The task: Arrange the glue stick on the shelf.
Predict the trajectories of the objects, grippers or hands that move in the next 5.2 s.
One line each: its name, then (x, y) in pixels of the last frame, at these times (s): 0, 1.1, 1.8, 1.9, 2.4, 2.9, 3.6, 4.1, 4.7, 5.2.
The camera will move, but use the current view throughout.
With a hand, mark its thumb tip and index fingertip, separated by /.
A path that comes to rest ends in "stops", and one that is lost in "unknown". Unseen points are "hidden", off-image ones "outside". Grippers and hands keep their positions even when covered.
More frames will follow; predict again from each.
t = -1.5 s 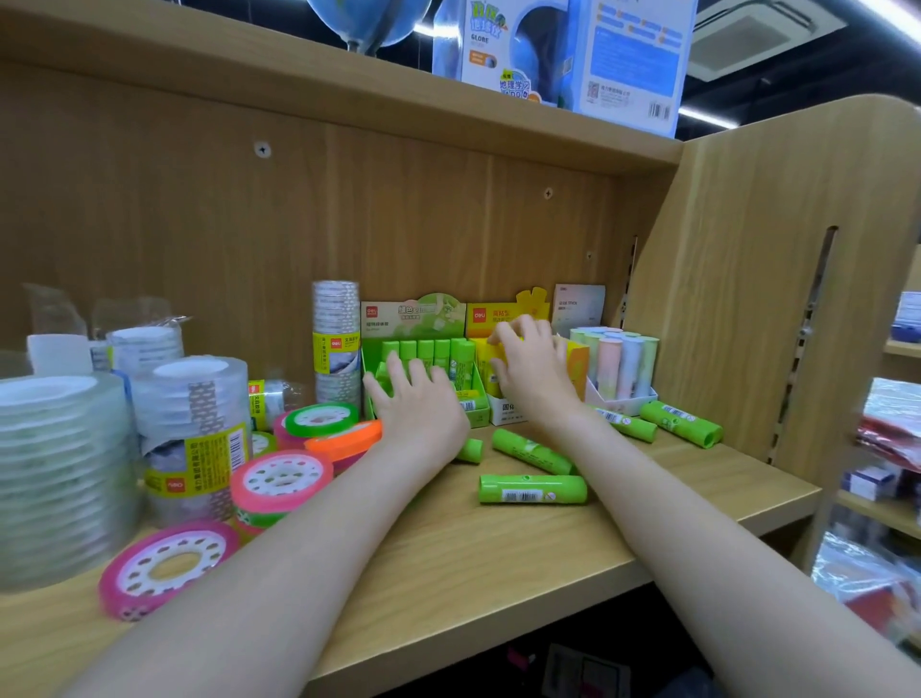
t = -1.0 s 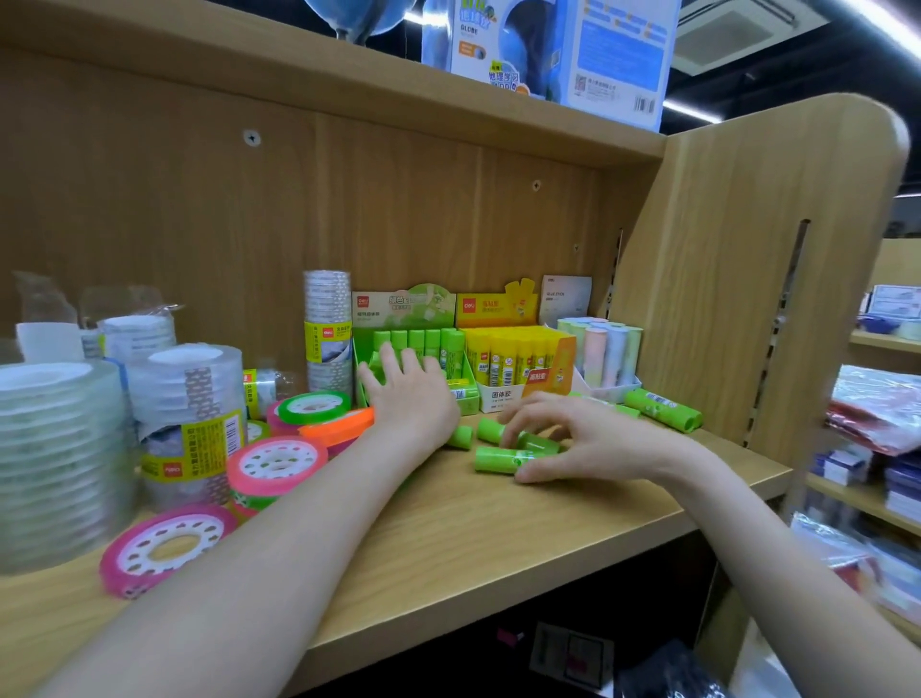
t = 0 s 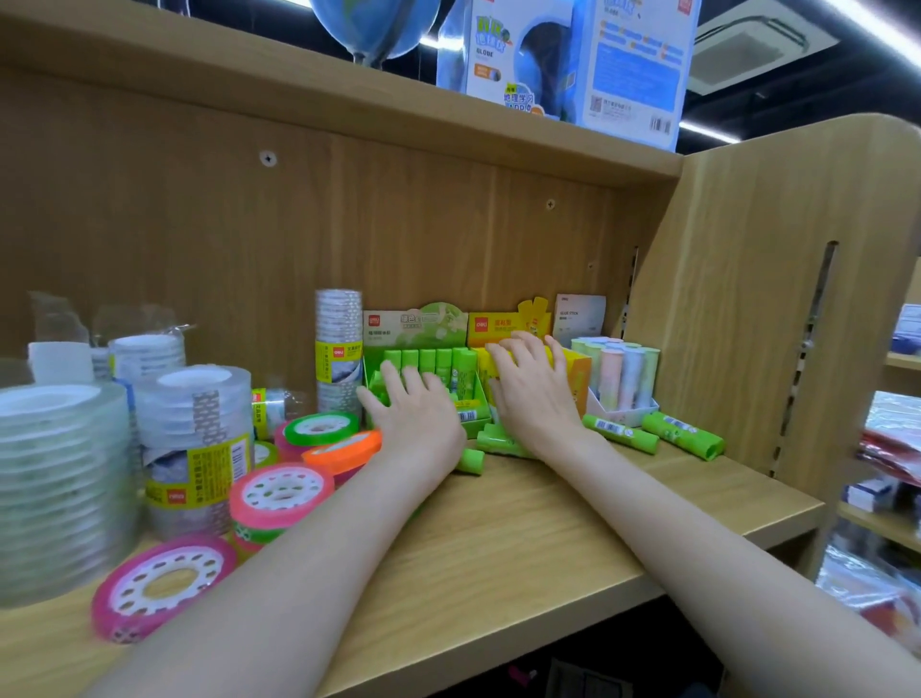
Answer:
green glue stick: hidden hidden hidden hidden hidden (442, 395) (432, 396) (433, 383) (391, 356) (403, 360)
left hand: (433, 407)/(424, 365) (430, 412)/(407, 353) (433, 410)/(412, 354) (432, 410)/(412, 354) (435, 411)/(428, 366) (429, 404)/(425, 374) (431, 406)/(417, 379) (417, 397)/(419, 348) (388, 371)/(376, 355) (417, 358)/(386, 356)
right hand: (503, 373)/(490, 343) (471, 413)/(458, 397) (467, 413)/(459, 396) (469, 412)/(464, 394) (460, 406)/(461, 389) (466, 411)/(456, 393) (507, 403)/(470, 366) (453, 400)/(444, 386) (439, 401)/(411, 394) (422, 404)/(408, 376)

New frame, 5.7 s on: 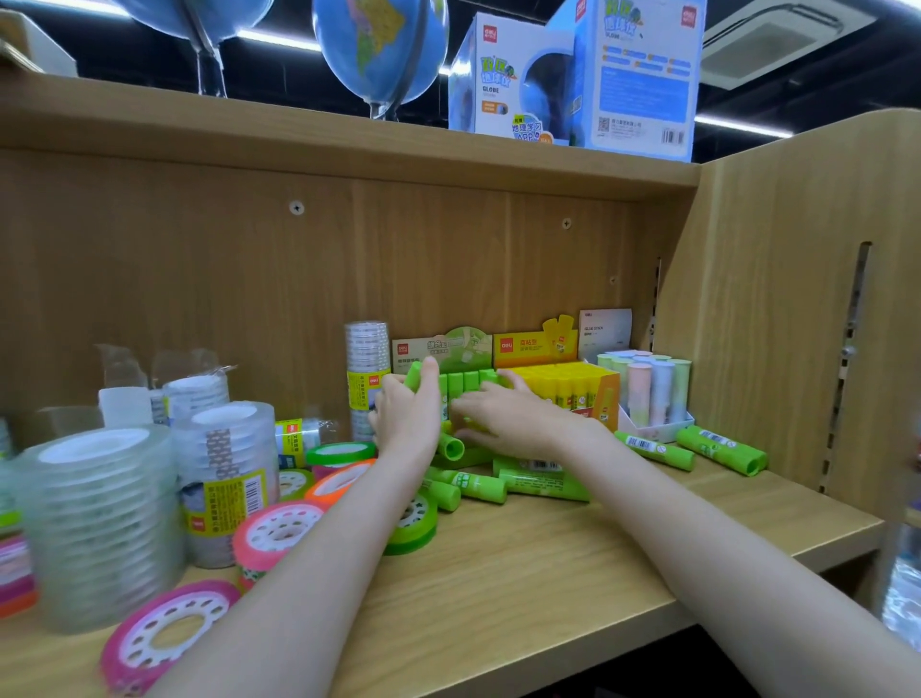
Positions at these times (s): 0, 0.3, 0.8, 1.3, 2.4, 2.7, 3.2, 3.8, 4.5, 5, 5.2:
green glue stick: (532, 466) (532, 466) (532, 466) (532, 466) (491, 388) (509, 353) (514, 382) (495, 400) stops
yellow glue stick: hidden (465, 401) (534, 386) (536, 405) hidden hidden hidden hidden hidden hidden hidden
green glue stick: hidden hidden (497, 434) (497, 434) (497, 434) (497, 434) (497, 434) (497, 434) (485, 426) (519, 394) (519, 380)
green glue stick: (416, 377) (416, 378) (464, 420) (473, 422) (455, 445) (459, 446) hidden hidden (448, 448) stops
left hand: (424, 356)/(400, 377) (423, 360)/(418, 372) (474, 414)/(469, 410) (478, 424)/(459, 408) (470, 453)/(460, 425) (473, 452)/(468, 420) (463, 452)/(461, 429) (460, 453)/(448, 426) (468, 457)/(436, 424) (465, 458)/(440, 431) (465, 458)/(440, 431)
right hand: (454, 431)/(456, 421) (459, 407)/(448, 386) (523, 372)/(537, 359) (535, 383)/(527, 359) (484, 388)/(487, 353) (502, 362)/(485, 317) (506, 389)/(505, 348) (485, 373)/(488, 369) (485, 421)/(477, 406) (514, 386)/(527, 366) (513, 374)/(520, 343)

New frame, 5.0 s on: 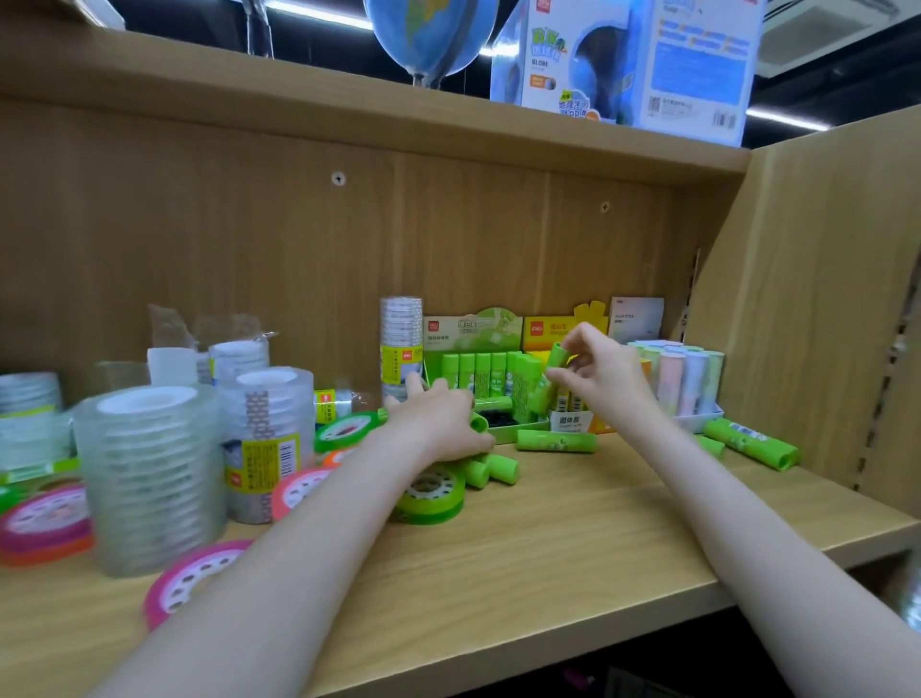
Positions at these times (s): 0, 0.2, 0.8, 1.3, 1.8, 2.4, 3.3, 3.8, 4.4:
green glue stick: (548, 377) (550, 363) (524, 392) (524, 392) hidden hidden hidden hidden hidden
green glue stick: (492, 404) (492, 404) (492, 404) (492, 404) (492, 404) (484, 402) (499, 375) (501, 385) hidden
green glue stick: (476, 422) (478, 422) (481, 422) (482, 422) (481, 421) (471, 418) (472, 411) (472, 401) (507, 367)
left hand: (495, 436)/(469, 410) (495, 436)/(469, 409) (503, 435)/(478, 402) (504, 436)/(481, 398) (502, 438)/(478, 399) (484, 434)/(459, 413) (473, 419)/(453, 418) (472, 393)/(444, 411) (448, 417)/(459, 404)
right hand: (545, 368)/(560, 349) (546, 356)/(555, 326) (536, 386)/(520, 375) (539, 368)/(564, 345) (528, 378)/(543, 359) (499, 391)/(483, 378) (499, 371)/(500, 339) (506, 370)/(498, 338) (504, 360)/(505, 340)

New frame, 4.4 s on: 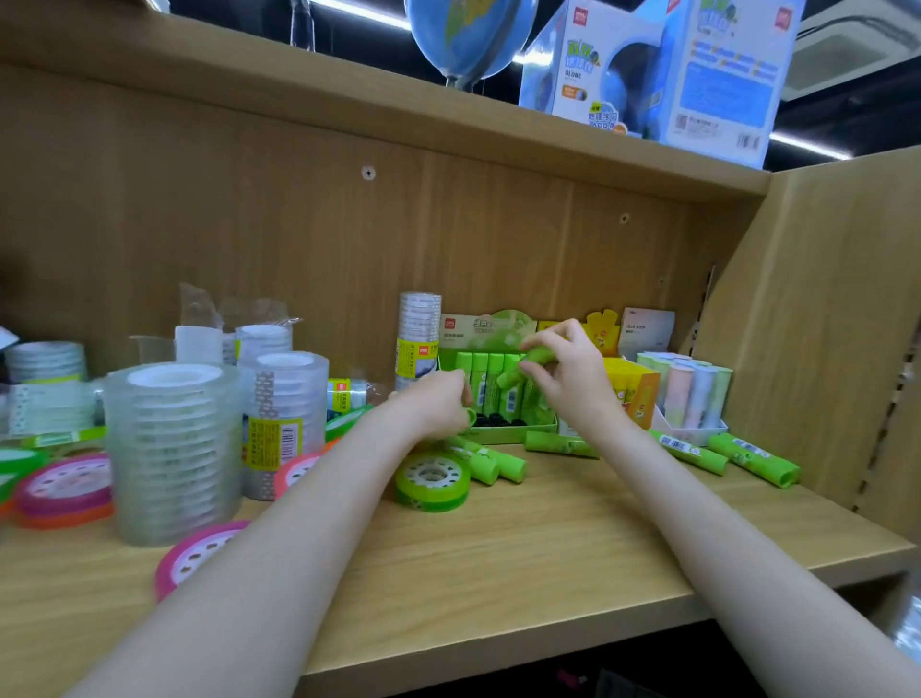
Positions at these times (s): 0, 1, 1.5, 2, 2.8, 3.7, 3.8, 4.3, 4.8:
green glue stick: (560, 443) (560, 443) (560, 443) (560, 443) (560, 443) (494, 368) (496, 364) (514, 347) (505, 390)
green glue stick: (521, 368) (527, 353) (542, 380) (520, 385) (516, 390) hidden hidden hidden hidden
green glue stick: (468, 416) (486, 343) (466, 385) (479, 385) (477, 387) hidden hidden hidden hidden
left hand: (461, 413)/(471, 401) (480, 361)/(487, 348) (468, 378)/(485, 355) (487, 366)/(485, 350) (455, 415)/(450, 389) (453, 421)/(461, 399) (453, 423)/(461, 399) (435, 378)/(464, 388) (423, 382)/(453, 386)
right hand: (519, 361)/(521, 342) (519, 354)/(527, 338) (535, 365)/(541, 343) (488, 387)/(496, 347) (499, 364)/(500, 350) (496, 372)/(498, 334) (499, 363)/(486, 317) (507, 351)/(502, 308) (499, 389)/(508, 354)

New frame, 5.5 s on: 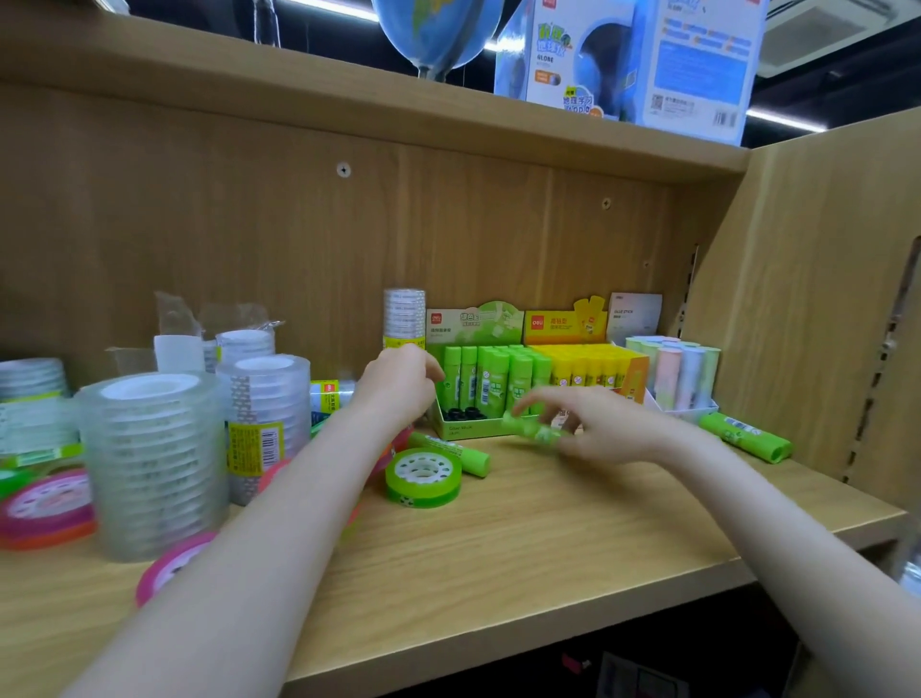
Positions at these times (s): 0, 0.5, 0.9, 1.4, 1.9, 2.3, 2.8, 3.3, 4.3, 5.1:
green glue stick: (532, 429) (486, 337) (499, 356) (490, 381) (504, 387) (504, 387) hidden hidden hidden hidden
green glue stick: (453, 455) (453, 455) (453, 455) (453, 455) (453, 456) (492, 437) (471, 379) (506, 387) hidden hidden
green glue stick: (681, 434) (681, 434) (681, 434) (681, 434) (681, 434) (681, 434) (681, 434) (681, 434) (513, 448) (515, 441)
green glue stick: (745, 438) (745, 438) (745, 438) (745, 438) (745, 438) (745, 438) (745, 438) (745, 438) (530, 437) (562, 373)
left hand: (412, 376)/(444, 372) (415, 378)/(444, 374) (413, 379)/(441, 380) (414, 380)/(441, 379) (412, 381)/(441, 381) (413, 382)/(442, 379) (417, 381)/(440, 378) (437, 367)/(460, 361) (509, 455)/(506, 441) (490, 438)/(497, 428)
right hand: (552, 438)/(504, 408) (482, 335)/(466, 299) (487, 362)/(494, 340) (491, 380)/(506, 355) (467, 459)/(471, 445) (508, 438)/(504, 416) (464, 355)/(478, 347) (545, 342)/(543, 311) (524, 449)/(516, 421) (561, 380)/(570, 357)

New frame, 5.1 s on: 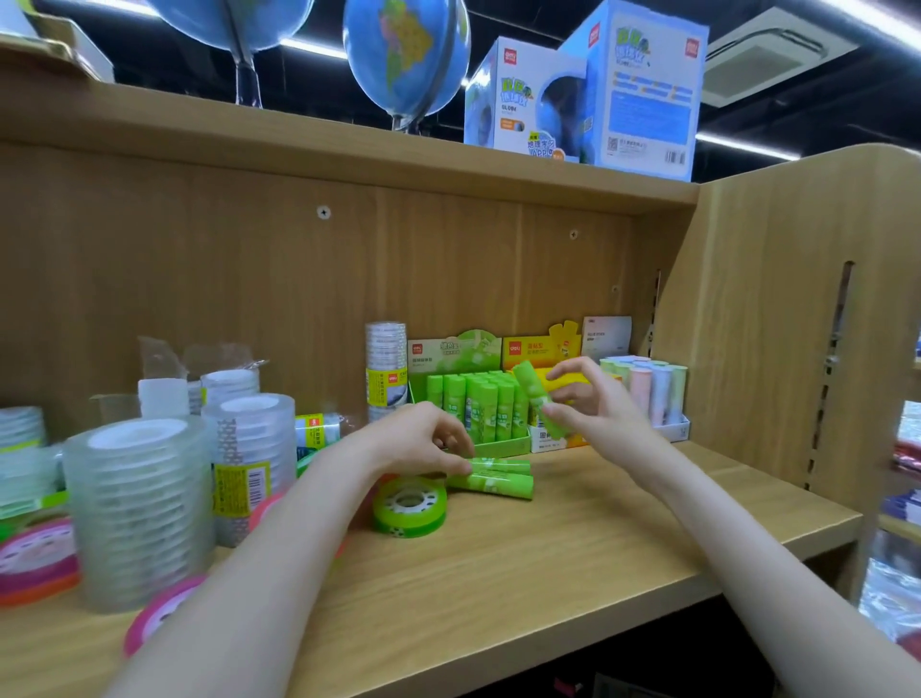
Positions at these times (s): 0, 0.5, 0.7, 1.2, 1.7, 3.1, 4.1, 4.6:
green glue stick: (497, 466) (472, 461) (472, 461) (472, 461) (472, 461) (462, 478) (459, 475) (460, 468)
green glue stick: (537, 399) (466, 362) (486, 361) (469, 397) (457, 412) (457, 412) hidden hidden
green glue stick: (492, 485) (492, 485) (492, 485) (492, 485) (492, 485) (501, 440) (456, 410) (464, 413)
left hand: (473, 464)/(479, 454) (463, 461)/(461, 455) (461, 458)/(455, 453) (447, 464)/(441, 453) (448, 458)/(444, 439) (426, 464)/(441, 459) (427, 464)/(434, 456) (427, 463)/(432, 454)
right hand: (537, 405)/(545, 382) (461, 364)/(463, 326) (481, 361)/(493, 338) (461, 386)/(482, 359) (481, 382)/(472, 364) (496, 456)/(496, 408) (460, 399)/(471, 378) (466, 471)/(467, 436)

